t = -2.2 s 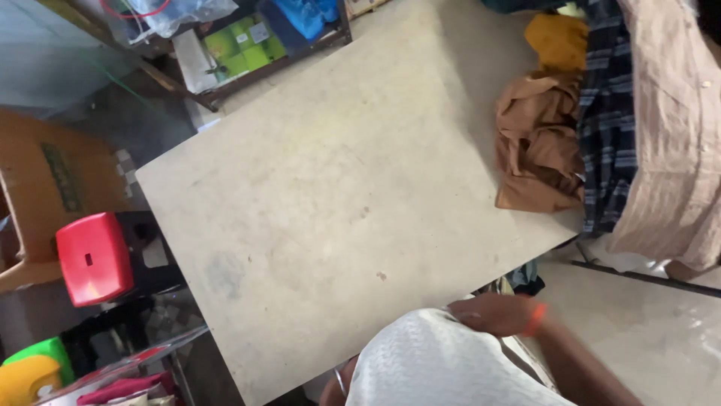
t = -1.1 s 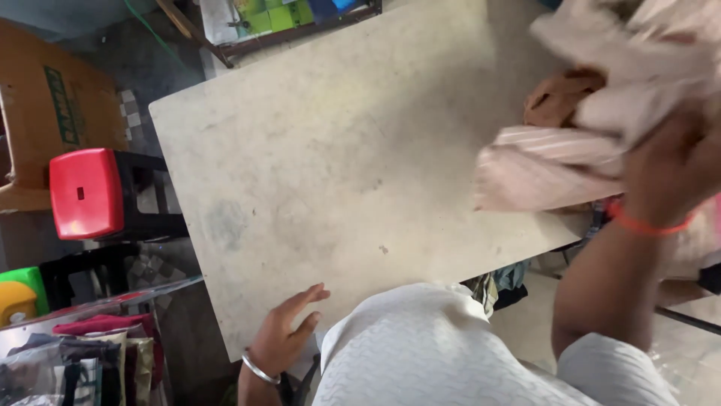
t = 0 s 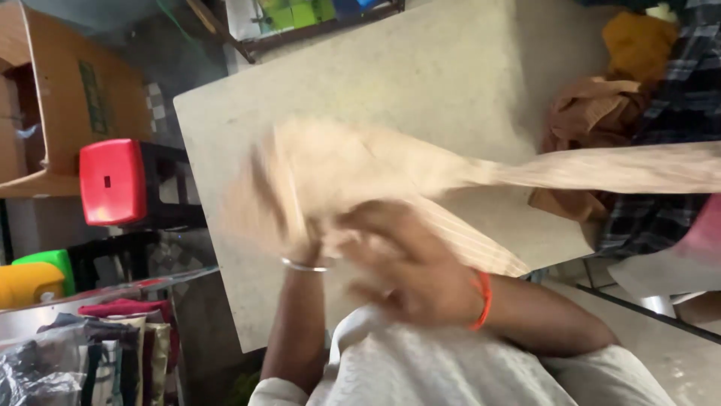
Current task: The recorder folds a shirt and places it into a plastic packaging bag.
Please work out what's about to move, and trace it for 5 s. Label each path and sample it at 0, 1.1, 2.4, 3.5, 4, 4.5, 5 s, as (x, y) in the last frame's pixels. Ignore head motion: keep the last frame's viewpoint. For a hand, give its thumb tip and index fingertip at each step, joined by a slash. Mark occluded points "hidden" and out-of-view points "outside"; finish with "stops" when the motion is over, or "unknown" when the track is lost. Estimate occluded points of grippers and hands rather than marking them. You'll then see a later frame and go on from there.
beige striped shirt: (349, 175) (258, 125) (324, 175) (375, 200) (359, 165) (361, 172) (353, 158)
left hand: (289, 196)/(268, 172) (79, 220)/(47, 166) (248, 254)/(194, 247) (293, 226)/(260, 205) (277, 202)/(241, 186) (278, 239)/(242, 224) (252, 263)/(207, 265)
right hand: (355, 294)/(343, 238) (511, 88)/(526, 61) (425, 145)/(459, 117) (448, 184)/(480, 150) (451, 132)/(468, 89) (461, 198)/(470, 159) (501, 199)/(530, 175)

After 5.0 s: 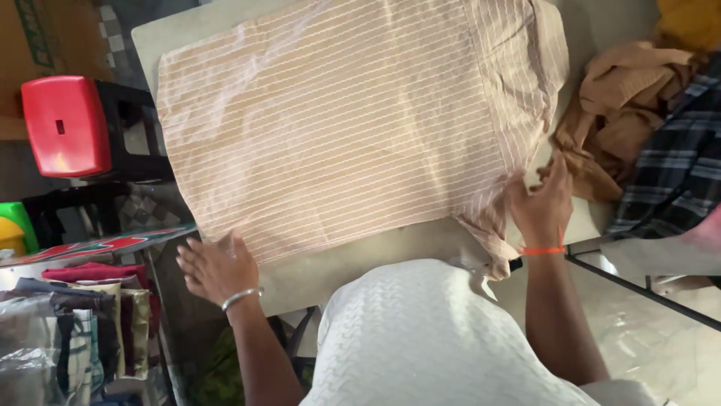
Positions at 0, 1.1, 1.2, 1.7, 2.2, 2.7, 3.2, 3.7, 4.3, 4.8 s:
beige striped shirt: (355, 118) (352, 132) (352, 136) (357, 139) (359, 145) (360, 149) (364, 155) (363, 158) (355, 129) (356, 129)
left hand: (237, 232)/(186, 232) (207, 262)/(204, 267) (213, 264)/(206, 266) (240, 273)/(210, 271) (266, 279)/(262, 273) (262, 289)/(260, 282) (262, 290)/(262, 283) (261, 288)/(261, 281) (214, 247)/(217, 241) (229, 209)/(226, 202)
right hand: (513, 172)/(547, 147) (540, 184)/(552, 162) (539, 188)/(549, 165) (534, 186)/(557, 157) (534, 194)/(534, 181) (547, 205)/(549, 188) (533, 200)/(533, 190) (539, 185)/(556, 168) (506, 82)/(532, 79) (469, 63)/(482, 55)

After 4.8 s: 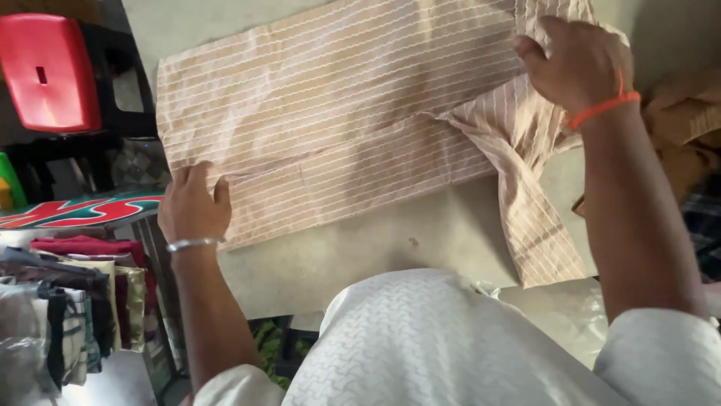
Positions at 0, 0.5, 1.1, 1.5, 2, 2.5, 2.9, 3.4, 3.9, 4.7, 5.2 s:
beige striped shirt: (377, 113) (385, 102) (390, 112) (391, 121) (396, 130) (395, 127) (398, 127) (399, 120) stops
left hand: (233, 189)/(230, 181) (293, 198)/(249, 177) (292, 201)/(250, 180) (292, 201)/(251, 179) (419, 312)/(407, 243) (400, 252)/(339, 210) (349, 229)/(338, 221) (265, 197)/(239, 163) (309, 225)/(261, 183) (172, 234)/(161, 221) (237, 218)/(191, 220)
right hand: (517, 48)/(531, 38) (462, 180)/(462, 160) (505, 220)/(555, 182) (545, 248)/(548, 237) (444, 230)/(447, 214) (403, 254)/(397, 181) (419, 259)/(410, 175) (452, 181)/(460, 144) (467, 163)/(478, 125) (473, 164)/(482, 127) (556, 143)/(619, 113)

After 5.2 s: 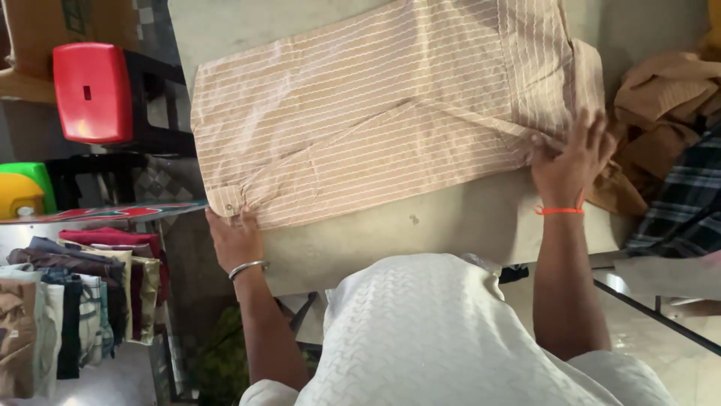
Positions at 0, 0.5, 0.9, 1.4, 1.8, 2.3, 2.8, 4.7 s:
beige striped shirt: (394, 113) (390, 113) (395, 137) (398, 139) (402, 141) (415, 146) (418, 149) (431, 145)
left hand: (246, 207)/(205, 208) (238, 208)/(218, 203) (239, 228)/(223, 222) (287, 211)/(255, 191) (295, 209)/(259, 188) (296, 207)/(265, 183) (302, 206)/(271, 184) (231, 93)/(225, 83)
right hand: (537, 139)/(591, 110) (548, 142)/(578, 120) (558, 182)/(592, 157) (483, 179)/(501, 142) (495, 171)/(515, 140) (503, 187)/(527, 157) (508, 185)/(531, 156) unknown

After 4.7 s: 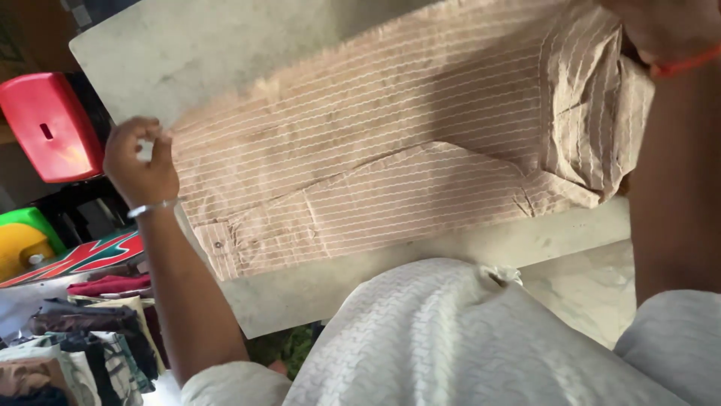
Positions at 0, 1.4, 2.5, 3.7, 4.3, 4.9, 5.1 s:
beige striped shirt: (411, 141) (401, 181) (399, 163) (398, 163) (405, 166) stops
left hand: (167, 138)/(155, 131) (299, 222)/(298, 198) (344, 103)/(356, 94) (211, 223)/(204, 187) (222, 204)/(176, 183) (201, 208)/(160, 205) (200, 206)/(157, 207)

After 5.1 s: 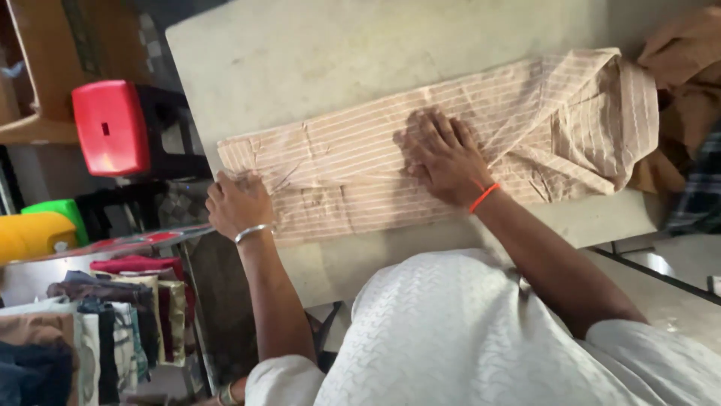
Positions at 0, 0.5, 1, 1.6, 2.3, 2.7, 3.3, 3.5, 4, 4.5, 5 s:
beige striped shirt: (439, 152) (439, 161) (438, 157) (439, 157) (423, 160) (441, 155) (469, 140) (464, 137) (411, 111) (421, 104) (419, 99)
left hand: (253, 175)/(218, 171) (255, 168)/(231, 180) (258, 172)/(237, 189) (251, 179)/(238, 192) (240, 201)/(223, 203) (266, 170)/(247, 161) (447, 166)/(410, 121) (353, 139)/(323, 106) (324, 179)/(308, 168) (372, 183)/(359, 182) (378, 165)/(366, 151)
right hand: (414, 166)/(404, 131) (459, 133)/(480, 92) (458, 134)/(478, 92) (457, 134)/(477, 92) (470, 165)/(496, 117) (540, 167)/(579, 131) (524, 177)/(565, 148) (526, 164)/(567, 133) (483, 79)/(495, 26) (483, 125)/(501, 105) (465, 153)/(481, 126)

